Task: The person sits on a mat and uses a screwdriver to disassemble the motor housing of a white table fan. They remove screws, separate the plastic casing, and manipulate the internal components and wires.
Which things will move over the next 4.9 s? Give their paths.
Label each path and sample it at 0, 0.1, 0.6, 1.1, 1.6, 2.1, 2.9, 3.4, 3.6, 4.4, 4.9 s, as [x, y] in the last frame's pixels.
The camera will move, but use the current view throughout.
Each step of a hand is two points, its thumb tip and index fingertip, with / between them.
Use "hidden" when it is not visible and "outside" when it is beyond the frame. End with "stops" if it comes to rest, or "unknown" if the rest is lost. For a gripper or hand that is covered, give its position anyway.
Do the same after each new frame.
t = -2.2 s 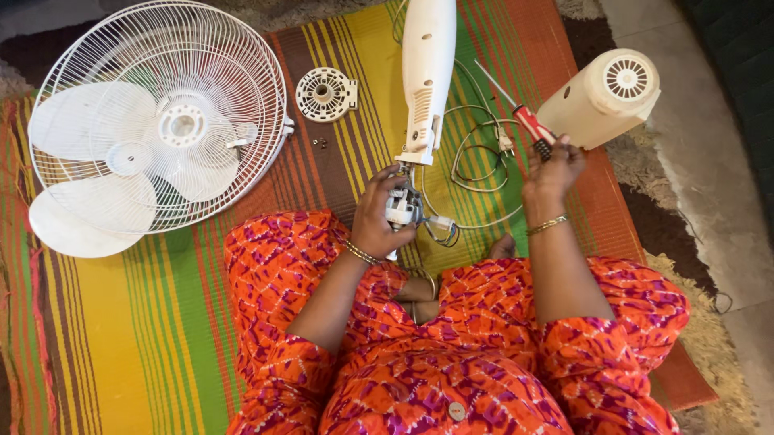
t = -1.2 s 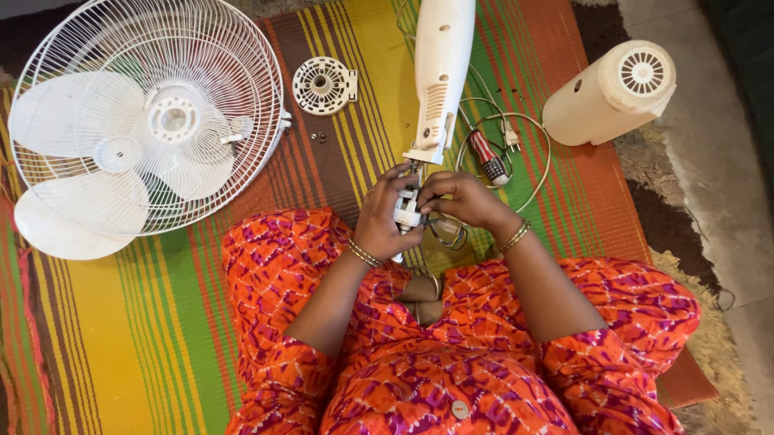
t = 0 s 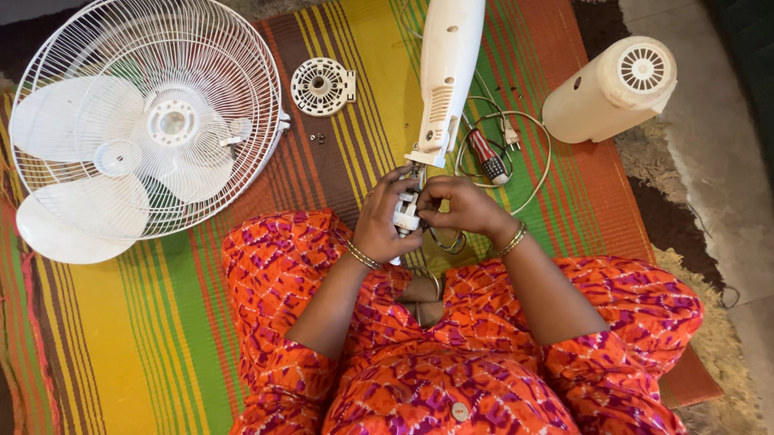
white fan neck with exposed motor: [437, 121] [436, 121] [434, 121] [441, 122] [439, 121] [414, 117] [410, 115] [409, 114] [412, 115] [422, 112] [426, 109]
left hand: [418, 232]/[413, 180] [417, 232]/[412, 180] [417, 231]/[412, 181] [417, 235]/[415, 182] [413, 230]/[384, 166] [392, 211]/[359, 153] [383, 210]/[354, 160] [388, 215]/[361, 157] [398, 219]/[374, 161] [409, 224]/[388, 157] [403, 221]/[385, 157]
right hand: [423, 218]/[424, 208] [423, 219]/[424, 209] [424, 217]/[421, 209] [425, 223]/[425, 213] [424, 216]/[422, 208] [413, 190]/[403, 183] [396, 214]/[381, 184] [398, 198]/[387, 184] [407, 200]/[406, 192] [412, 196]/[415, 199] [450, 147]/[441, 149]

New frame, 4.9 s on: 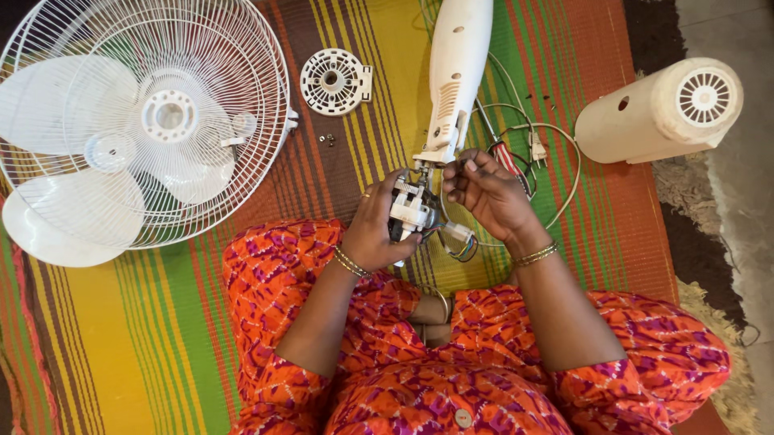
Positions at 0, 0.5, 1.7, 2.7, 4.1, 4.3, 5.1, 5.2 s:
red flag-pattern screwdriver: [502, 156] [502, 156] [502, 156] [509, 158] [487, 227] [488, 226] [458, 262] [449, 260]
white fan neck with exposed motor: [447, 121] [448, 127] [446, 132] [453, 140] stops
left hand: [416, 239]/[400, 170] [415, 230]/[409, 171] [422, 234]/[411, 165] [420, 225]/[451, 177] [426, 229]/[434, 167] stops
right hand: [472, 163]/[462, 164] [533, 108]/[539, 105] [436, 231]/[445, 210] [509, 178]/[525, 179] [493, 237]/[560, 210] [492, 237]/[558, 211] [455, 272]/[517, 271] [445, 265]/[506, 263]

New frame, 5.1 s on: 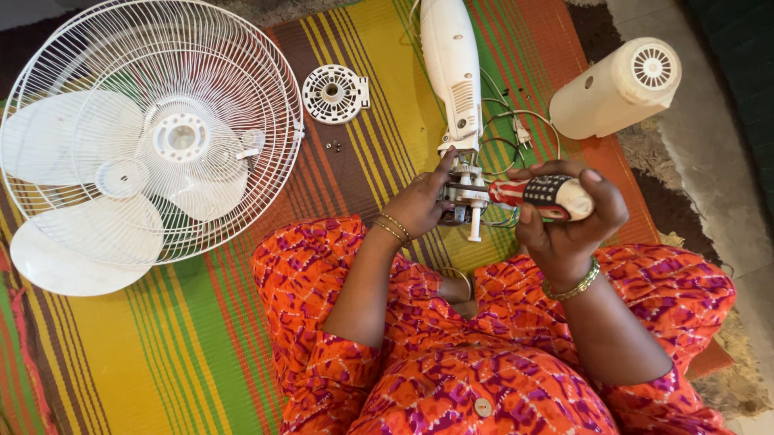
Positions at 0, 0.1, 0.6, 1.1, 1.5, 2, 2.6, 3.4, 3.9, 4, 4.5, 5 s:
red flag-pattern screwdriver: [522, 193] [518, 191] [513, 138] [510, 137] [519, 135] [509, 146] [488, 158] [498, 150] [508, 178] [513, 240] [523, 383] [504, 214]
left hand: [448, 205]/[450, 147] [448, 205]/[451, 147] [445, 203]/[451, 146] [440, 204]/[445, 147] [449, 203]/[454, 147] [452, 202]/[450, 147] [442, 195]/[437, 140] [441, 185]/[440, 168] [437, 184]/[436, 171] [427, 184]/[436, 161] [432, 176]/[430, 168] [433, 178]/[436, 171]
right hand: [519, 205]/[586, 179] [513, 198]/[579, 170] [526, 132]/[559, 97] [530, 153]/[539, 105] [525, 139]/[525, 107] [536, 132]/[528, 117] [519, 153]/[507, 135] [507, 127]/[549, 126] [509, 243]/[511, 236] [537, 300]/[540, 296] [569, 345]/[570, 351] [531, 235]/[525, 227]

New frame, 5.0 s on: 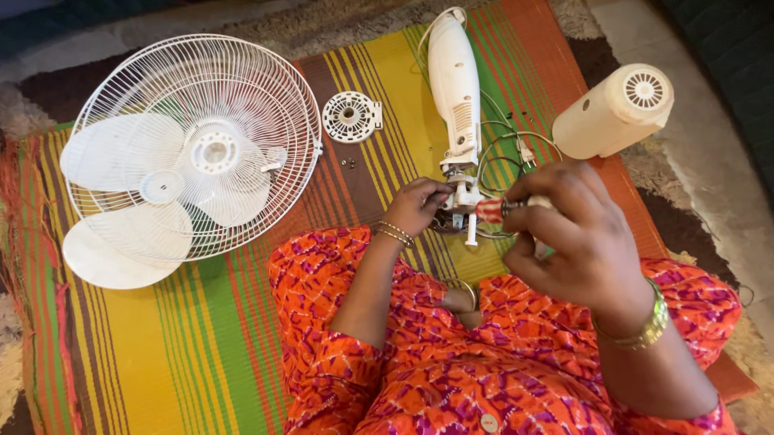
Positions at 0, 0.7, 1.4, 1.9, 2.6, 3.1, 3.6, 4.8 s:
red flag-pattern screwdriver: [493, 211] [488, 199] [502, 201] [502, 200] [510, 187] [502, 193] [484, 200] [509, 183]
left hand: [444, 197]/[447, 191] [451, 198]/[458, 194] [452, 201]/[455, 196] [453, 201]/[454, 198] [451, 200]/[455, 194] [446, 200]/[450, 196] [446, 200]/[449, 194] [458, 217]/[451, 211]
right hand: [522, 235]/[514, 225] [515, 214]/[506, 202] [533, 216]/[525, 207] [533, 210]/[525, 200] [509, 199]/[551, 148] [506, 204]/[504, 169] [518, 209]/[496, 209] [517, 143]/[542, 133]

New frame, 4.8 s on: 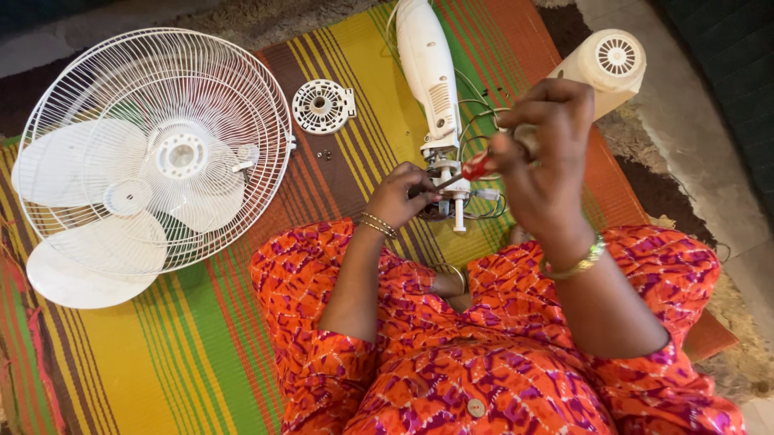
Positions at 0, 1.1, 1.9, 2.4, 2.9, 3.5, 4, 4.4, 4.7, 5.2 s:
red flag-pattern screwdriver: [480, 164] [471, 156] [461, 162] [479, 159] [449, 163] [423, 165] [425, 155] [431, 156] [417, 150] [420, 164]
white fan neck with exposed motor: [441, 116] [440, 114] [441, 113] [443, 115] [433, 111] [427, 113] [423, 115] [425, 112] [421, 95] [420, 96]
left hand: [437, 201]/[429, 195] [434, 203]/[425, 189] [435, 203]/[422, 190] [432, 203]/[426, 188] [425, 201]/[419, 197] [425, 210]/[417, 195] [424, 205]/[417, 199] [421, 206]/[416, 189] [415, 199]/[415, 189] [415, 200]/[411, 188]
right hand: [485, 121]/[509, 109] [464, 162]/[474, 124] [488, 169]/[466, 136] [467, 146]/[511, 103] [426, 157]/[451, 105] [405, 179]/[413, 133] [406, 174]/[414, 124] [414, 168]/[421, 119] [410, 153]/[408, 124] [429, 164]/[409, 139]

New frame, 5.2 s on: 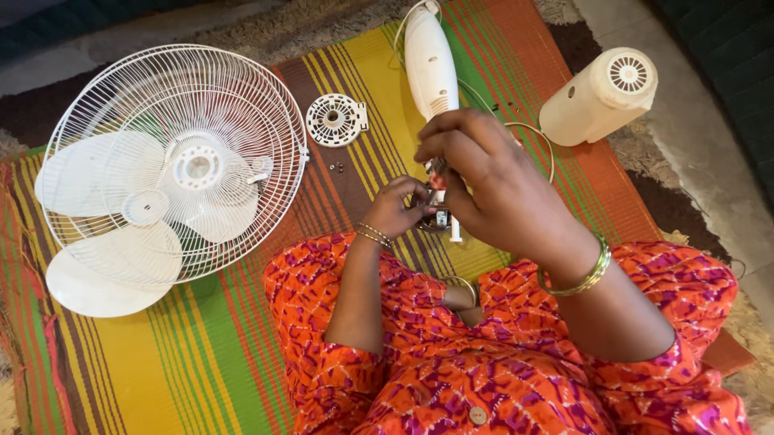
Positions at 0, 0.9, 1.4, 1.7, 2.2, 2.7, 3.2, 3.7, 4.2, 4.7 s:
red flag-pattern screwdriver: [438, 178] [565, 173] [549, 174] stops
white fan neck with exposed motor: [437, 109] [446, 122] [453, 119] [454, 118] [453, 112] [456, 114] [462, 115] [457, 121] stops
left hand: [430, 211]/[426, 199] [431, 202]/[428, 196] [439, 198]/[434, 192] [435, 194]/[432, 188] [435, 190]/[432, 179] [430, 199]/[436, 186] [405, 163]/[408, 182] [430, 182]/[430, 177] stops
right hand: [447, 178]/[428, 154] [532, 173]/[523, 175] [471, 189]/[467, 164] [473, 187]/[474, 155] [466, 194]/[465, 167] [467, 190]/[466, 172] [464, 191]/[465, 174] [475, 188]/[470, 165] stops

